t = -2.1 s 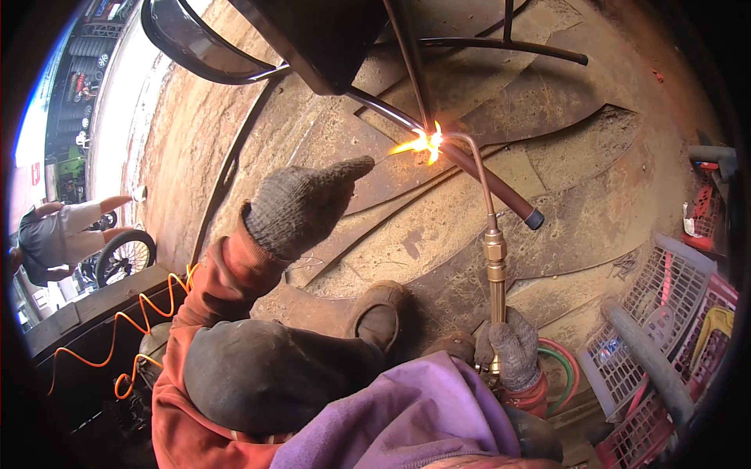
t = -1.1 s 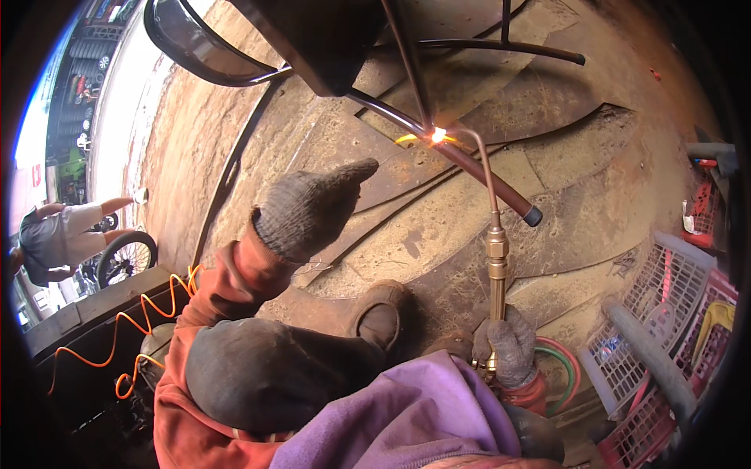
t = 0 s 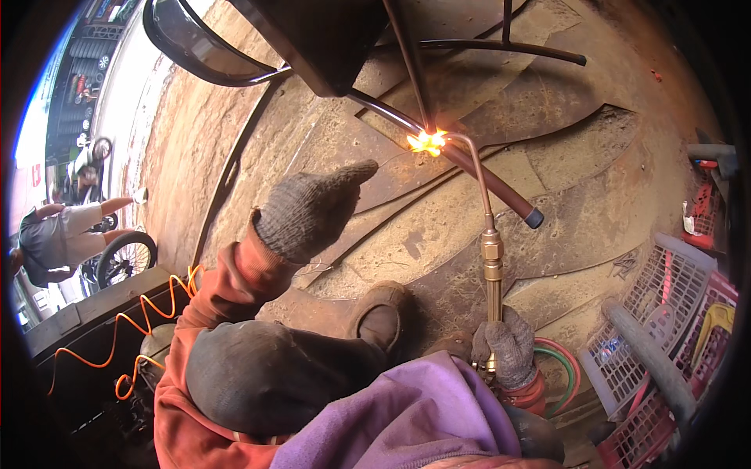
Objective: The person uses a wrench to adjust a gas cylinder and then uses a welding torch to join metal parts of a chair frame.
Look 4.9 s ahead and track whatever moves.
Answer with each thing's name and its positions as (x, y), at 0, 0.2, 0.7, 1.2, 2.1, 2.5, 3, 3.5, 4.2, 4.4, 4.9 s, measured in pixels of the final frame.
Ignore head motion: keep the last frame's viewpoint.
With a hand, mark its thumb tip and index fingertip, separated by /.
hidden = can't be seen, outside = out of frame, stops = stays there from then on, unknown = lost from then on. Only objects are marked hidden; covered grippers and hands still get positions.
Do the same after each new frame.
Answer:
brass welding torch: (493, 270) (493, 270) (519, 268) (493, 271) (499, 270) (507, 274) (493, 271) (494, 270) (506, 274) (529, 273) (493, 272)
right hand: (492, 325)/(480, 314) (492, 326)/(481, 315) (510, 322)/(495, 307) (492, 326)/(479, 310) (501, 323)/(487, 310) (505, 327)/(490, 311) (493, 326)/(482, 316) (493, 325)/(482, 315) (501, 328)/(488, 313) (511, 328)/(497, 310) (491, 326)/(480, 315)

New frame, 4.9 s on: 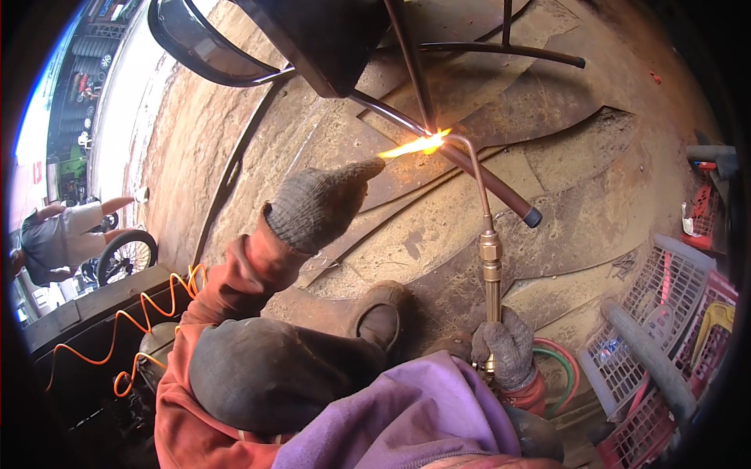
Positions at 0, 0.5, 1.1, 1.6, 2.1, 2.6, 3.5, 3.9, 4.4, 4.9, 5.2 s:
brass welding torch: (492, 271) (493, 271) (493, 272) (491, 272) (491, 272) (492, 273) (491, 273) (638, 237) (597, 203) (554, 192) (536, 194)
thin filler wire: (392, 158) (392, 159) (392, 159) (391, 159) (392, 158) (392, 159) (390, 158) (393, 158) (398, 156) (406, 155) (413, 155)
left hand: (354, 194)/(373, 170) (355, 195)/(374, 170) (355, 193)/(374, 169) (355, 192)/(374, 168) (356, 192)/(375, 168) (357, 190)/(374, 168) (353, 190)/(372, 166) (354, 186)/(380, 166) (350, 181)/(386, 158) (365, 198)/(387, 168) (395, 196)/(411, 164)
right hand: (490, 325)/(479, 314) (490, 325)/(480, 313) (490, 325)/(482, 320) (490, 325)/(479, 315) (490, 325)/(480, 318) (490, 326)/(480, 314) (491, 326)/(479, 316) (622, 298)/(602, 281) (609, 266)/(601, 268) (583, 237)/(559, 245) (567, 238)/(545, 245)

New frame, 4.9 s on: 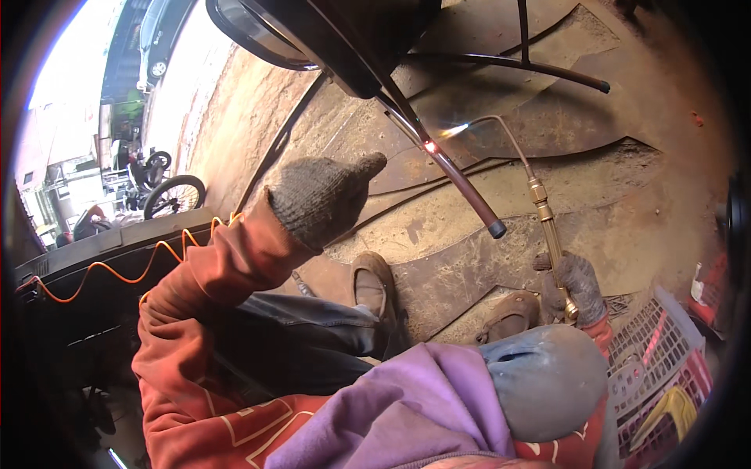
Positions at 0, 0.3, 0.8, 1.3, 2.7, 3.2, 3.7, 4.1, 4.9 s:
brass welding torch: (544, 211) (528, 209) (520, 221) (510, 224) stops
thin filler wire: (395, 155) (403, 156) (415, 157) (408, 158) (411, 158) (410, 158) (418, 157) (412, 157) (411, 156)
left hand: (356, 184)/(380, 163) (380, 186)/(400, 163) (388, 189)/(404, 169) (387, 191)/(400, 170) (387, 187)/(400, 168) stops
right hand: (561, 261)/(540, 263) (547, 258)/(528, 260) (539, 270)/(524, 271) (531, 277)/(525, 277) stops

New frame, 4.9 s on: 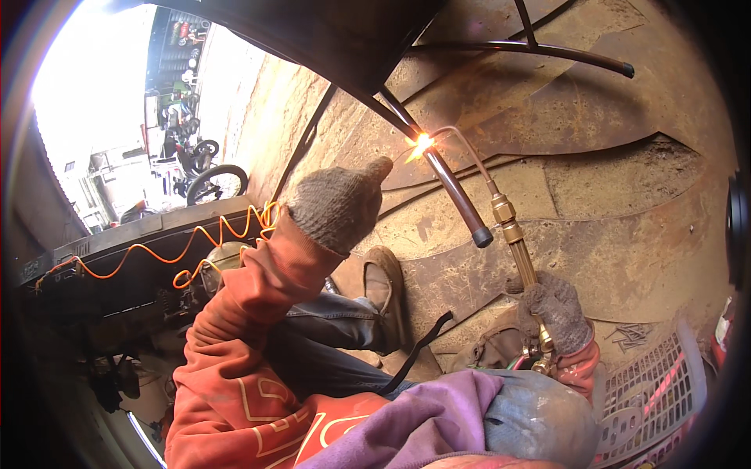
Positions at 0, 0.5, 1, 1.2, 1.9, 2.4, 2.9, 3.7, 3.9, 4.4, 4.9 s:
brass welding torch: (512, 232) (510, 232) (511, 232) (510, 233) (522, 226) (508, 234) (511, 234) (509, 233) (511, 234) (528, 226) (534, 239)
thin filler wire: (398, 158) (398, 158) (398, 158) (399, 158) (388, 168) (388, 170) (391, 169) (388, 168) (390, 167) (387, 166) (397, 163)
left hand: (372, 185)/(387, 165) (372, 184)/(387, 166) (369, 184)/(383, 166) (370, 184)/(384, 167) (368, 183)/(376, 171) (366, 185)/(368, 180) (368, 184)/(371, 179) (367, 185)/(369, 178) (370, 181)/(371, 178) (363, 190)/(369, 180) (375, 182)/(385, 176)
right hand: (528, 294)/(520, 293) (527, 294)/(517, 290) (528, 297)/(518, 292) (526, 296)/(517, 291) (533, 286)/(523, 281) (525, 299)/(516, 294) (526, 298)/(518, 296) (525, 301)/(518, 296) (526, 301)/(519, 296) (536, 291)/(524, 288) (535, 309)/(530, 304)

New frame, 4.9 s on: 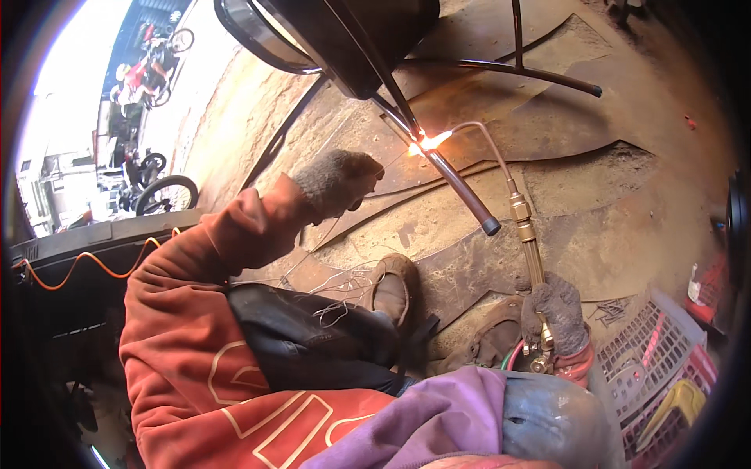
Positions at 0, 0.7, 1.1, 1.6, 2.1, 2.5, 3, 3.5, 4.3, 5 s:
brass welding torch: (526, 230) (513, 237) (509, 234) stops
right hand: (535, 291)/(527, 290) (524, 304)/(520, 303) (523, 299)/(520, 302) (519, 297)/(516, 299) stops

